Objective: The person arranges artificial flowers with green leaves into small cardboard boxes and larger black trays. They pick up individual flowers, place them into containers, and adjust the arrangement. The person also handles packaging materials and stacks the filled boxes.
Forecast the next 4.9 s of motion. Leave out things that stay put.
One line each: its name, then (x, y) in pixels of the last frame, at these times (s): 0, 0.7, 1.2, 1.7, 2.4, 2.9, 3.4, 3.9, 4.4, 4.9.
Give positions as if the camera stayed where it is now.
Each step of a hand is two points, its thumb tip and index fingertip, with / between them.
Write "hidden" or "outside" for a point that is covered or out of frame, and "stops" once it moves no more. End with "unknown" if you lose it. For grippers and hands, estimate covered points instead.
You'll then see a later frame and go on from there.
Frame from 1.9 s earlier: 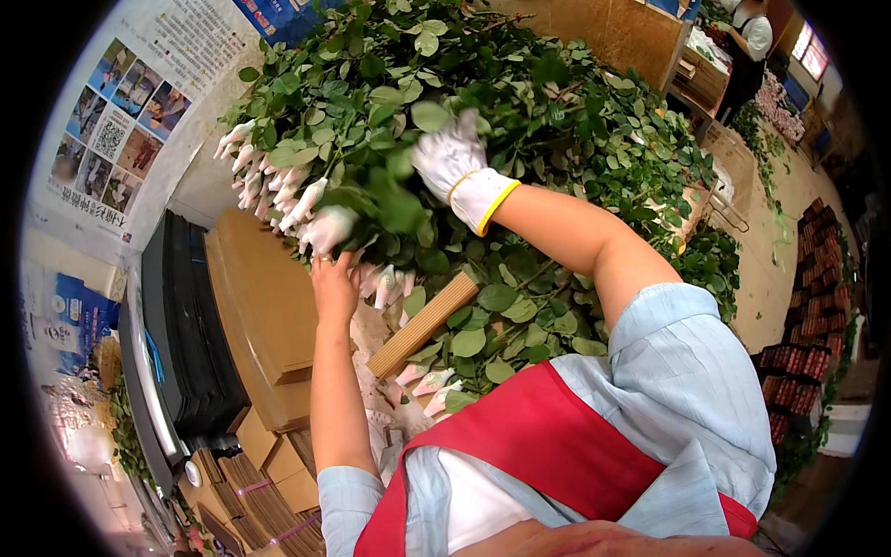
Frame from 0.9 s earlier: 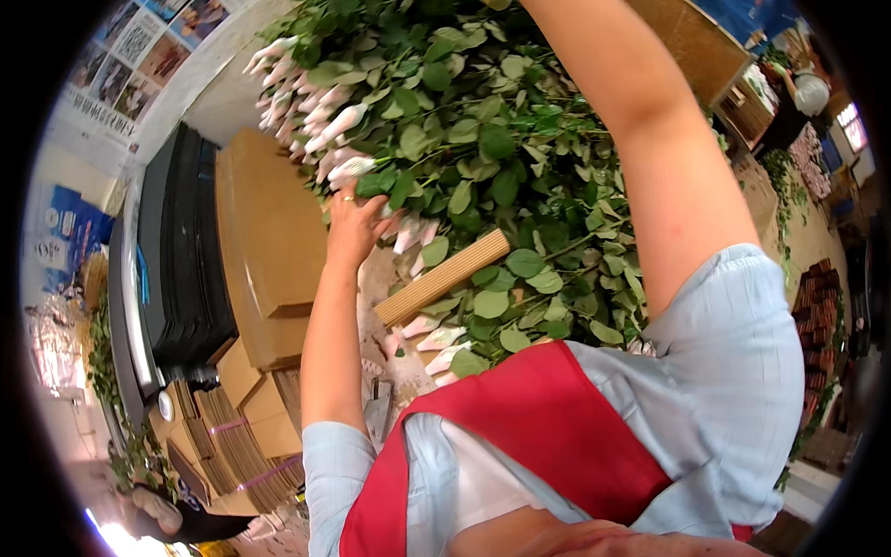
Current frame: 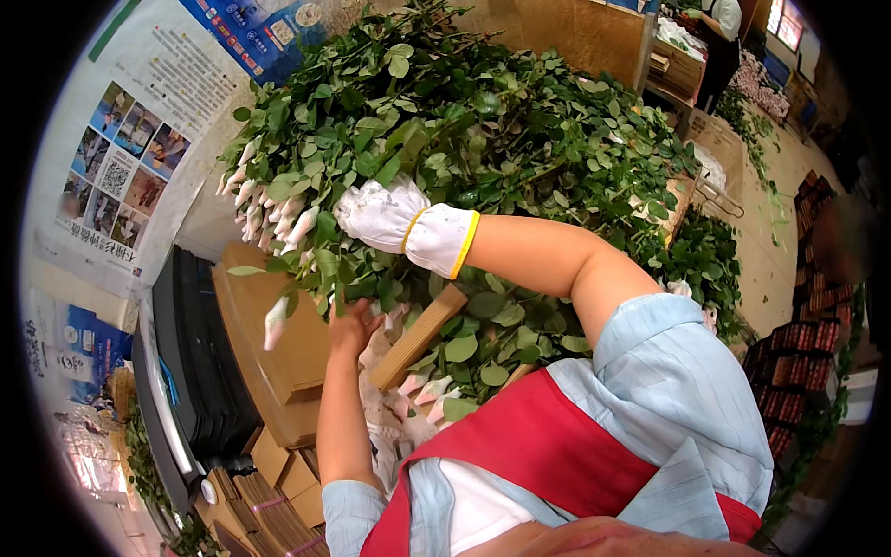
long-stemmed pink rose: (312, 253) (435, 372) (466, 355) (477, 392) (472, 392) (475, 391) (477, 389) (479, 383) (455, 363) (476, 296)
left hand: (378, 320)/(370, 299) (409, 401)/(414, 376) (406, 438)/(389, 421) (419, 379)/(420, 382) (423, 412)/(409, 409) (442, 401)/(438, 389) (446, 435)/(437, 427) (470, 408)/(451, 381) (476, 403)/(456, 383) (464, 396)/(454, 380)
right hand: (354, 222)/(355, 212) (466, 355)/(433, 335) (472, 356)/(449, 352) (499, 372)/(449, 370) (489, 382)/(449, 371) (492, 384)/(452, 366) (498, 375)/(453, 368) (495, 353)/(468, 357) (468, 354)/(441, 348) (478, 295)/(453, 290)

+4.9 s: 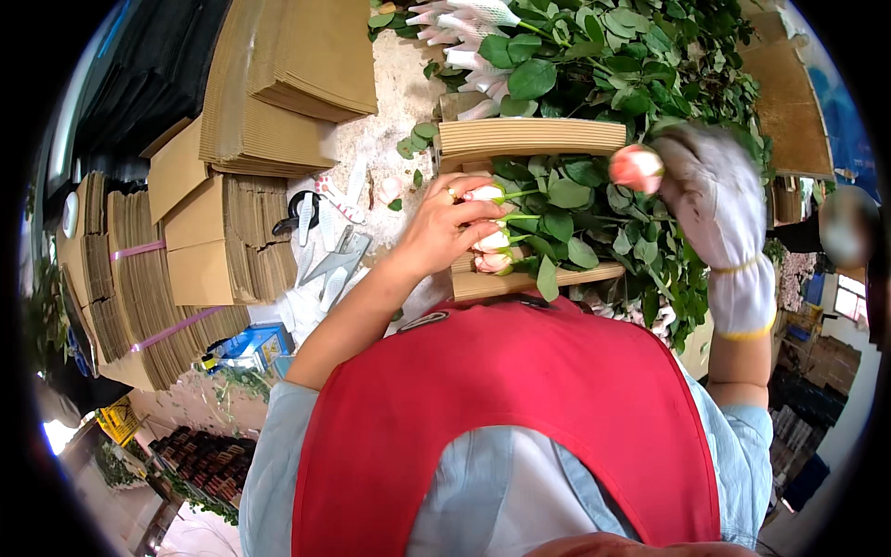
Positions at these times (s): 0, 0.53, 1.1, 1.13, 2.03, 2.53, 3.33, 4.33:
long-stemmed pink rose: (643, 168) (491, 166) stops
left hand: (490, 237)/(496, 211) (483, 224)/(486, 183) (486, 226)/(488, 183) (487, 226)/(489, 182) (490, 252)/(486, 206) (491, 251)/(487, 205) (488, 247)/(487, 204) (516, 223)/(508, 180)
right hand: (651, 172)/(637, 141) (523, 182)/(528, 175) (522, 224)/(531, 212) (507, 221)/(519, 208) (691, 174)/(690, 162) (605, 235)/(612, 229) (521, 250)/(529, 238) (227, 225)/(177, 230)

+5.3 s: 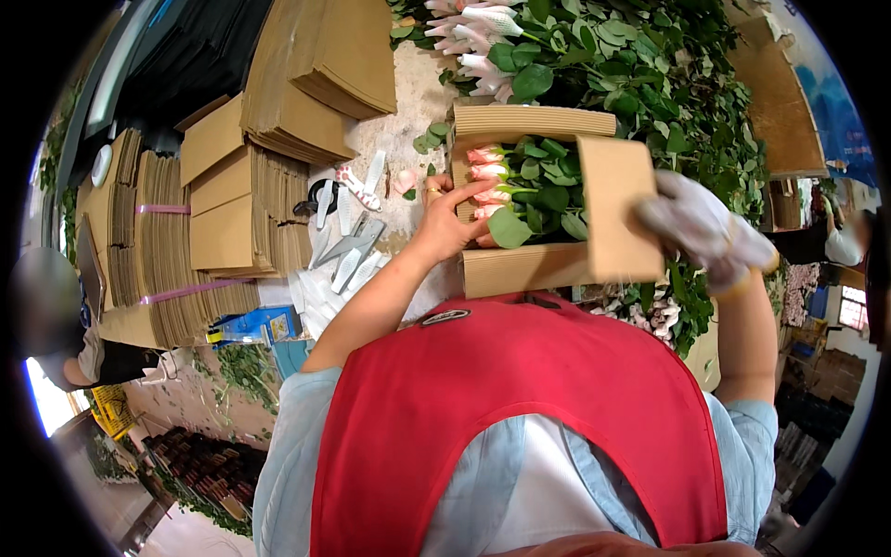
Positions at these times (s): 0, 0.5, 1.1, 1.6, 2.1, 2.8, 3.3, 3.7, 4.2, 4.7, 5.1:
corrugated cardboard rose package: (532, 202) (532, 202) (532, 202) (532, 202) (532, 202) (521, 217) (537, 213) (514, 196) (534, 196) (519, 180) (517, 183)
small cardboard divider sheet: (620, 209) (518, 202) (435, 227) (520, 204) (511, 207) (502, 211) (495, 214) hidden hidden hidden hidden
bunch of white net sleeves: (323, 290) (323, 290) (323, 290) (323, 290) (323, 290) (323, 290) (323, 290) (323, 290) (323, 290) (338, 308) (325, 300)
left hand: (493, 226)/(490, 186) (492, 238)/(487, 198) (496, 237)/(497, 203) (492, 235)/(484, 197) (458, 224)/(454, 193) (485, 238)/(498, 199) (474, 229)/(501, 181) (459, 219)/(497, 150) (502, 215)/(513, 174) (426, 240)/(421, 225) (409, 283)/(391, 256)
right hand: (622, 218)/(614, 211) (533, 197)/(511, 186) (509, 222)/(509, 243) (528, 194)/(519, 208) (539, 203)/(534, 211) (526, 184)/(531, 181) (564, 314)/(556, 295) (503, 181)/(508, 153) (633, 175)/(643, 141) (489, 178)/(476, 144) (491, 166)/(478, 143)

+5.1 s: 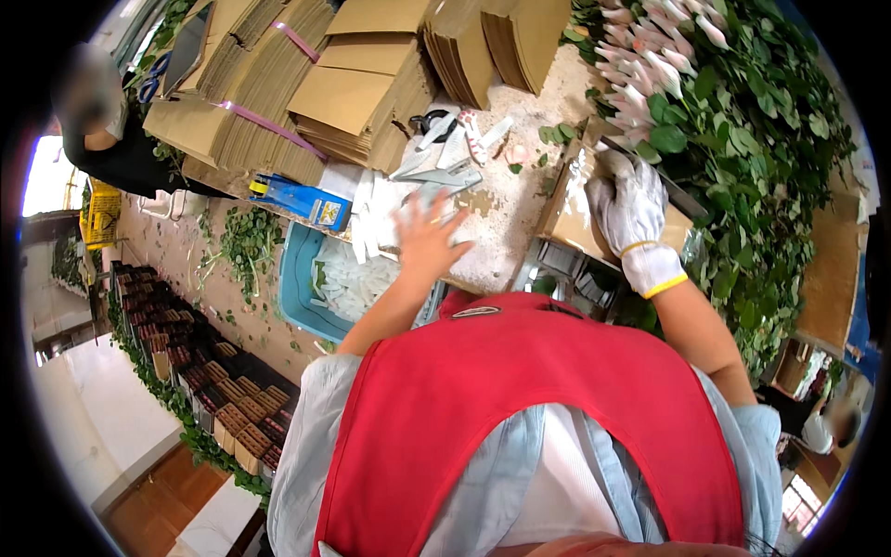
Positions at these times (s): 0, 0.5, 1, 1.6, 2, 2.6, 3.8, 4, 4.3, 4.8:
corrugated cardboard rose package: (617, 209) (629, 206) (635, 203) (608, 204) (610, 206) (619, 201) (626, 231) (615, 228) (616, 227) (619, 221)
gray plier stapler: (441, 178) (447, 187) (553, 175) (488, 236) (506, 238) (540, 149) (623, 187) (713, 219) (698, 257) (693, 247)
bunch of white net sleeves: (381, 216) (366, 269) stops
left hand: (464, 245)/(463, 212) (448, 210)/(440, 189) (509, 212)/(545, 170) (456, 253)/(474, 214) (485, 249)/(511, 221) (496, 153)/(532, 136) (627, 211)/(623, 178) (614, 234)/(639, 204) (611, 238)/(642, 207) (624, 234)/(651, 203)
right hand: (603, 183)/(606, 158) (603, 191)/(606, 165) (600, 187)/(604, 172) (611, 179)/(613, 162) (615, 175)/(615, 159) (611, 193)/(609, 168) (670, 245)/(710, 191) (696, 261)/(708, 206) (696, 299)/(694, 262) (696, 275)/(700, 251)

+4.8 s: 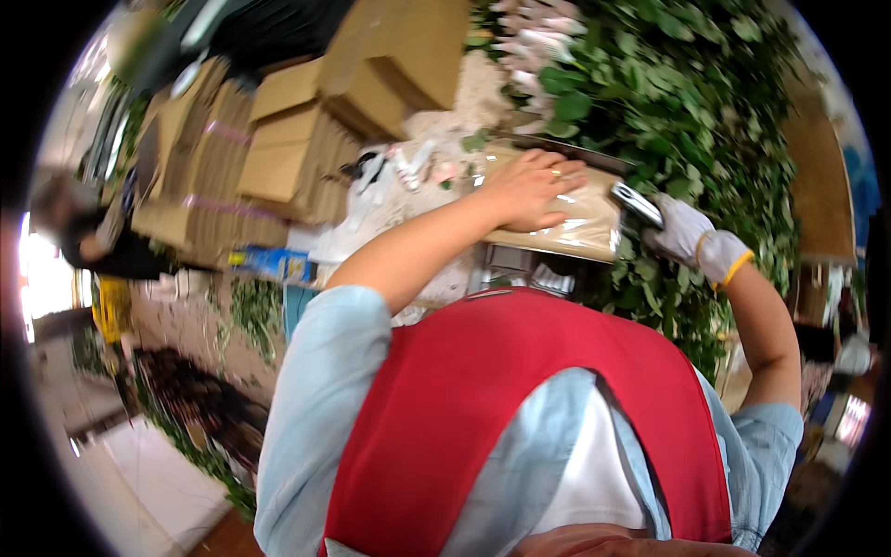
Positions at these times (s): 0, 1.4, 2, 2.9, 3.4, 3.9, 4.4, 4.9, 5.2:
gray plier stapler: (638, 205) hidden (402, 233) (402, 233) (402, 233) (402, 233) (402, 233) hidden hidden
left hand: (563, 214)/(582, 176) (352, 320)/(348, 308) (339, 249)/(357, 231) (649, 159)/(634, 141) (373, 330)/(376, 330) (321, 262)/(329, 257) (494, 182)/(506, 158) (497, 157)/(494, 142) (416, 200)/(419, 191)
right hand: (653, 232)/(653, 206) (294, 264)/(301, 246) (469, 297)/(464, 286) (572, 321)/(571, 314) (472, 310)/(472, 294) (340, 267)/(347, 268) (533, 224)/(550, 232) (529, 224)/(524, 184) (465, 243)/(453, 221)

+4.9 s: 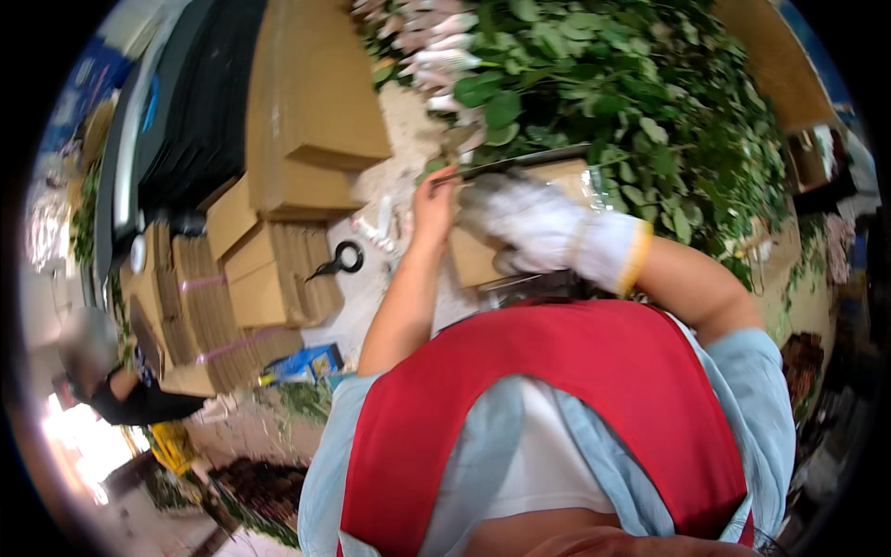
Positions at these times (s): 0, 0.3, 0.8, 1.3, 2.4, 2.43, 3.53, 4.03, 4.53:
corrugated cardboard rose package: (526, 223) (514, 207) (598, 181) (754, 271) (614, 546) (611, 550) (696, 501) outside hidden
left hand: (451, 182)/(443, 166) (396, 255)/(396, 243) (478, 144)/(530, 140) (722, 334)/(767, 273) (651, 503)/(657, 522) (645, 508)/(647, 528) (712, 465)/(712, 475) outside outside
right hand: (508, 247)/(485, 210) (457, 285)/(437, 271) (663, 150)/(643, 64) (803, 315)/(806, 282) outside outside (673, 469)/(676, 475) (638, 484)/(637, 475) (593, 426)/(591, 411)

